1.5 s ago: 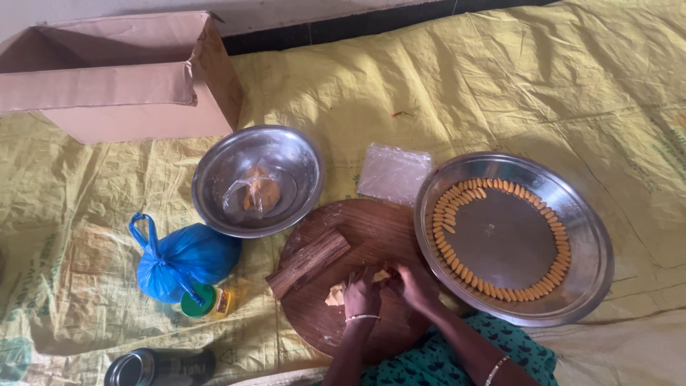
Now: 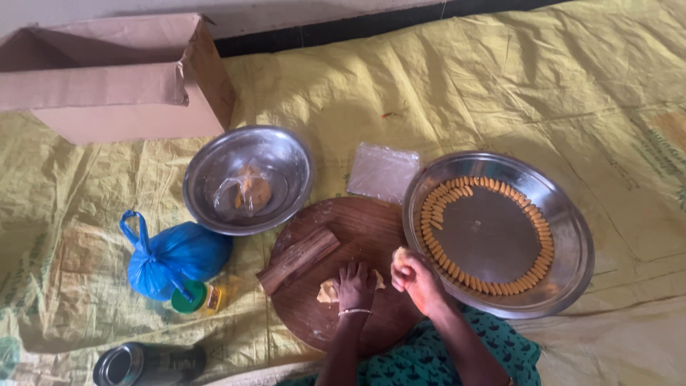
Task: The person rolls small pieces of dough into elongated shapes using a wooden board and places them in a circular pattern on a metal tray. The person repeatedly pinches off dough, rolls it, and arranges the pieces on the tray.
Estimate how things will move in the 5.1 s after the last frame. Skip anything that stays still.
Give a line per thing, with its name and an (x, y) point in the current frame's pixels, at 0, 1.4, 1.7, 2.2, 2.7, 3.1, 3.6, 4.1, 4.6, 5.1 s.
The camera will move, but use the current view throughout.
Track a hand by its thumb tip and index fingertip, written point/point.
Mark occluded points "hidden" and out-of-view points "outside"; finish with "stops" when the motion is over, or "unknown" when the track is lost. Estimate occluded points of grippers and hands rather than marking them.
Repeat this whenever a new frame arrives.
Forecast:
small orange dough piece: (400, 257) hidden hidden hidden hidden hidden hidden (377, 279) (365, 274) (360, 272)
left hand: (375, 269)/(368, 264) (426, 262)/(407, 228) (433, 254)/(417, 218) (456, 267)/(438, 222) (465, 271)/(450, 221) (460, 283)/(455, 236) (426, 245)/(408, 206) (367, 240)/(353, 218) (364, 272)/(358, 263) (359, 271)/(359, 265)
right hand: (396, 253)/(394, 263) (439, 241)/(400, 223) (436, 244)/(394, 229) (438, 239)/(395, 220) (423, 241)/(372, 230) (439, 246)/(381, 227) (420, 246)/(371, 230) (390, 266)/(366, 261) (369, 277)/(363, 267) (365, 280)/(361, 271)

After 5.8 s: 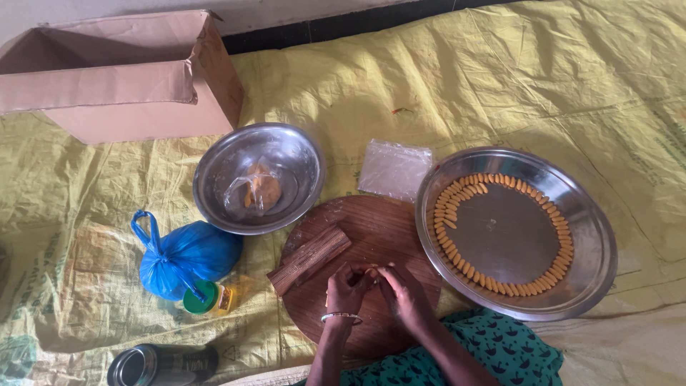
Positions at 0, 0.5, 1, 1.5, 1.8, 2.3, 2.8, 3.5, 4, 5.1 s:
small orange dough piece: (373, 273) (386, 262) (390, 271) hidden hidden hidden hidden hidden hidden (389, 260)
left hand: (374, 274)/(372, 267) (358, 278)/(355, 272) (387, 281)/(382, 269) (416, 263)/(388, 239) (438, 272)/(413, 242) (418, 257)/(394, 228) (436, 270)/(423, 238) (375, 254)/(359, 235) (340, 271)/(339, 265) (366, 296)/(379, 265)
right hand: (386, 279)/(380, 265) (401, 266)/(386, 263) (391, 267)/(388, 272) (423, 252)/(387, 238) (442, 250)/(402, 230) (436, 247)/(392, 239) (438, 246)/(401, 236) (416, 258)/(405, 254) (391, 270)/(378, 252) (386, 276)/(388, 271)

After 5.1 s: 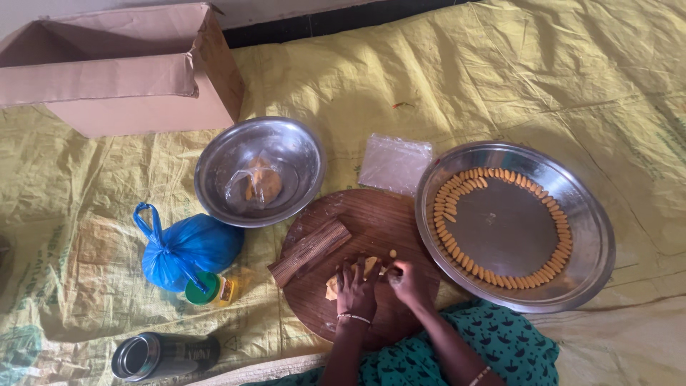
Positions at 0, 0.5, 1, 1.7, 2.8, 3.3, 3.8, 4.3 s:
left hand: (366, 287)/(379, 257) (365, 274)/(367, 259) (377, 273)/(378, 254) (397, 262)/(389, 242) (310, 269)/(337, 248) (278, 286)/(304, 240) (271, 291)/(285, 243) (305, 270)/(332, 242)
right hand: (386, 268)/(388, 264) (404, 258)/(401, 251) (398, 260)/(392, 251) (416, 240)/(393, 231) (305, 283)/(305, 239) (287, 307)/(294, 249) (293, 287)/(288, 241) (314, 278)/(309, 240)

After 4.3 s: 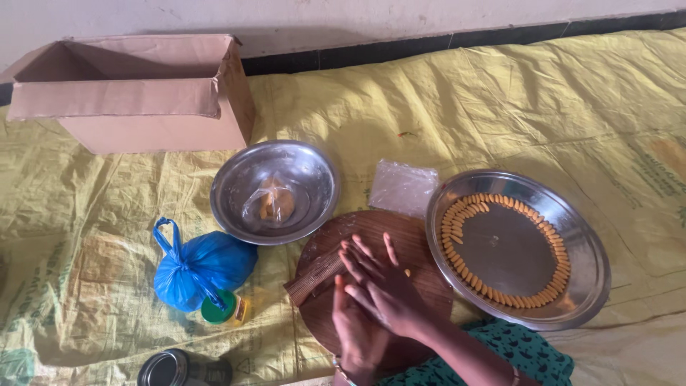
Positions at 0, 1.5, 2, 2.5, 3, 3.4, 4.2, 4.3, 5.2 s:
left hand: (341, 285)/(366, 258) (371, 274)/(370, 268) (363, 272)/(367, 266) (343, 264)/(349, 257) (321, 279)/(346, 251) (328, 280)/(345, 250) (328, 272)/(348, 239) (341, 268)/(320, 251) (336, 263)/(335, 244)
right hand: (352, 293)/(346, 255) (378, 282)/(372, 262) (386, 278)/(383, 275) (372, 291)/(374, 295) (307, 311)/(308, 256) (333, 294)/(331, 247) (340, 301)/(329, 258) (351, 283)/(337, 252) (391, 248)/(394, 246)

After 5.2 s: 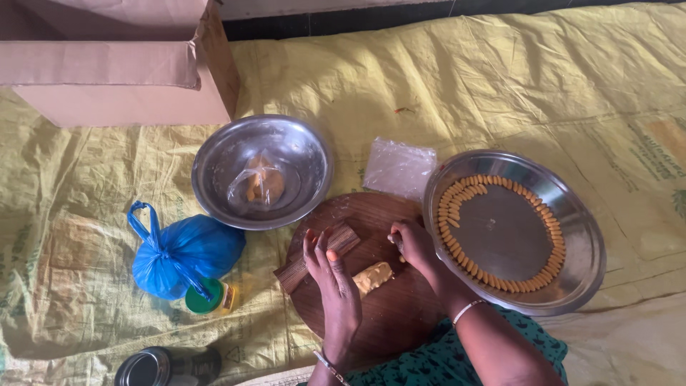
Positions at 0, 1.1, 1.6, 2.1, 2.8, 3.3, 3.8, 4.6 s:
small orange dough piece: hidden hidden (391, 278) (384, 279) (373, 281) hidden hidden hidden
left hand: (332, 254)/(329, 231) (381, 284)/(387, 264) (377, 289)/(388, 267) (379, 296)/(382, 266) (361, 259)/(388, 260) (327, 287)/(349, 245) (316, 308)/(320, 262) (307, 283)/(328, 242)
right hand: (387, 232)/(390, 231) (390, 269)/(389, 265) (393, 273)/(390, 272) (391, 286)/(386, 268) (390, 295)/(381, 274) (339, 288)/(335, 253) (330, 305)/(326, 256) (329, 275)/(327, 225)

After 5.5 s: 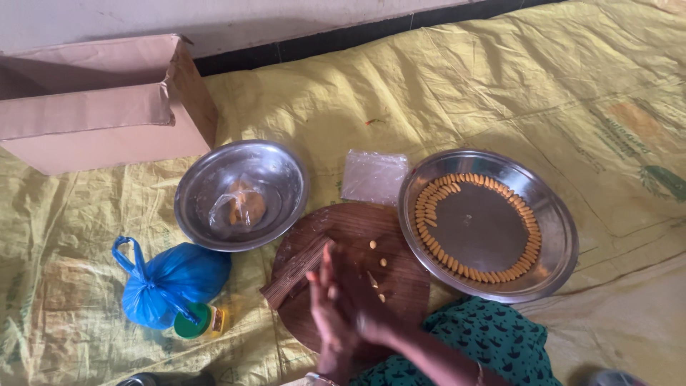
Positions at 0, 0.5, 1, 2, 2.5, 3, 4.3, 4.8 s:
small orange dough scrap: (382, 297) (382, 297) (382, 297) hidden hidden (381, 278) hidden hidden
left hand: (316, 292)/(338, 256) (312, 306)/(321, 264) (348, 266)/(330, 254) (353, 280)/(353, 272) (356, 308)/(367, 274) (357, 307)/(368, 275) (297, 278)/(326, 252) (295, 277)/(316, 249)
right hand: (322, 281)/(328, 241) (337, 299)/(328, 256) (383, 263)/(369, 266) (380, 275)/(377, 277) (368, 282)/(368, 273) (376, 278)/(371, 268) (307, 263)/(311, 221) (311, 284)/(300, 250)

